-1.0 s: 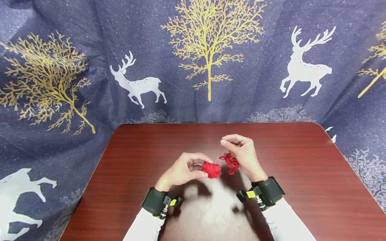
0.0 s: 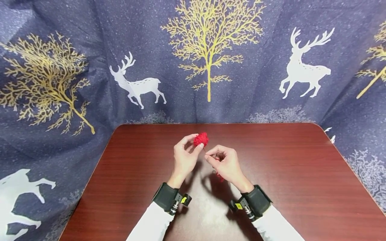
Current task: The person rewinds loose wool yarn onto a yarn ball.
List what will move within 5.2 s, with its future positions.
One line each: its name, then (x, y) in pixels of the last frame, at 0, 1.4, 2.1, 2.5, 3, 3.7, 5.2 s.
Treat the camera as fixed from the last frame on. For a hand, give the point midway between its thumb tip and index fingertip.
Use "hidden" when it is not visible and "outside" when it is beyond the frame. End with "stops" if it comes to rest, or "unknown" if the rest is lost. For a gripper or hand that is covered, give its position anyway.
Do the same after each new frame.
red yarn ball: (201, 139) (209, 163) (194, 135) (196, 143) (203, 156) (211, 168) (207, 160)
loose tangle of red yarn: (220, 171) (230, 165) (219, 163) (215, 164) (224, 168) (232, 162) (225, 170)
left hand: (200, 141) (207, 162) (192, 137) (195, 142) (202, 156) (209, 167) (207, 160)
right hand: (206, 157) (222, 141) (205, 159) (204, 162) (214, 149) (226, 139) (214, 151)

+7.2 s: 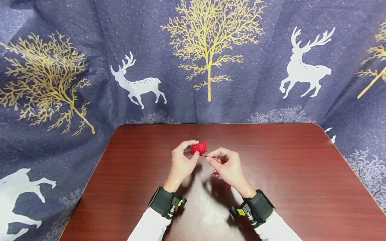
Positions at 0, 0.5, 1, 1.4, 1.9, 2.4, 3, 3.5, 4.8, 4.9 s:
red yarn ball: (199, 148) (207, 168) (210, 162) (202, 143) (195, 144) (202, 161) (211, 167) (202, 142) (204, 165) (205, 168)
loose tangle of red yarn: (218, 173) (227, 170) (224, 174) (217, 175) (217, 165) (227, 171) (231, 168) (217, 172) (227, 174) (228, 172)
left hand: (198, 148) (206, 168) (206, 161) (196, 143) (192, 145) (201, 160) (207, 166) (196, 143) (204, 165) (204, 168)
right hand: (207, 159) (217, 147) (213, 150) (205, 159) (206, 159) (214, 149) (217, 146) (206, 159) (218, 151) (221, 149)

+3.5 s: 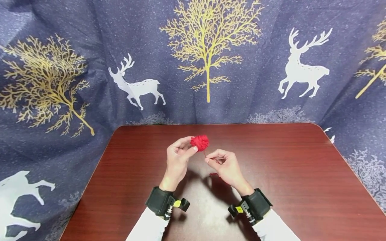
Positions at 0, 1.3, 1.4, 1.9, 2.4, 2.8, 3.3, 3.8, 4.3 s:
red yarn ball: (200, 143) (203, 166) (204, 169) (209, 168) (203, 146) (202, 152) (203, 164) (210, 174) (201, 157)
loose tangle of red yarn: (216, 173) (226, 175) (226, 174) (227, 172) (219, 164) (219, 162) (231, 163) (232, 160) (228, 166)
left hand: (195, 144) (203, 166) (203, 169) (204, 167) (198, 146) (200, 151) (204, 164) (206, 172) (198, 156)
right hand: (205, 160) (217, 152) (219, 149) (216, 149) (207, 164) (207, 164) (217, 150) (221, 142) (214, 153)

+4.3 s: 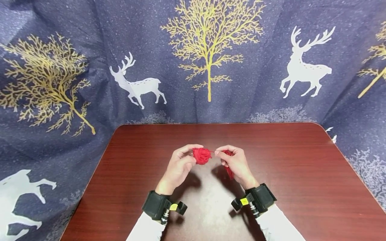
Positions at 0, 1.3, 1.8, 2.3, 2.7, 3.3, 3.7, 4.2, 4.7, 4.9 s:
red yarn ball: (202, 156) (193, 148) (181, 141) (172, 139) (188, 143) (198, 150) (199, 149) (192, 143) stops
loose tangle of red yarn: (229, 165) (229, 163) (234, 172) (253, 167) (254, 167) (258, 165) (258, 165) (258, 165) (258, 165) (249, 167)
left hand: (199, 155) (193, 146) (180, 139) (171, 137) (187, 142) (197, 148) (197, 146) (191, 143) stops
right hand: (215, 152) (215, 159) (221, 163) (252, 158) (249, 157) (207, 151) (211, 151) (208, 161) (208, 165) (209, 165)

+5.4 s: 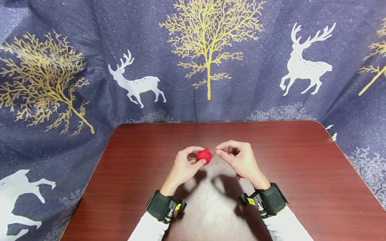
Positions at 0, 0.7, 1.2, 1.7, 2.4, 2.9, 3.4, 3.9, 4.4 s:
red yarn ball: (204, 157) (212, 164) (207, 153) (202, 145) (206, 157) (213, 167) (211, 159) (202, 149) (202, 153)
loose tangle of red yarn: (240, 173) (243, 169) (243, 169) (242, 168) (224, 174) (230, 164) (224, 166) hidden hidden
left hand: (204, 156) (210, 164) (206, 153) (200, 145) (208, 155) (213, 165) (209, 157) (200, 148) (201, 152)
right hand: (216, 152) (217, 148) (211, 152) (205, 160) (213, 156) (217, 149) (213, 156) (207, 164) (207, 164)

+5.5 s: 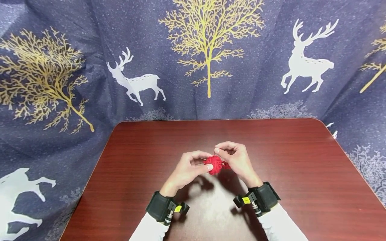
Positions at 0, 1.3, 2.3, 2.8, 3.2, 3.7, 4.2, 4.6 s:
red yarn ball: (213, 165) (201, 150) (212, 167) (208, 156) (201, 145) (202, 150) (207, 160) (207, 160)
loose tangle of red yarn: (226, 165) (222, 159) (226, 164) (223, 172) (218, 177) (222, 171) (226, 165) (225, 164)
left hand: (212, 163) (201, 149) (210, 165) (204, 155) (197, 145) (200, 150) (205, 158) (204, 158)
right hand: (215, 150) (209, 160) (214, 146) (210, 155) (204, 160) (205, 159) (213, 148) (213, 147)

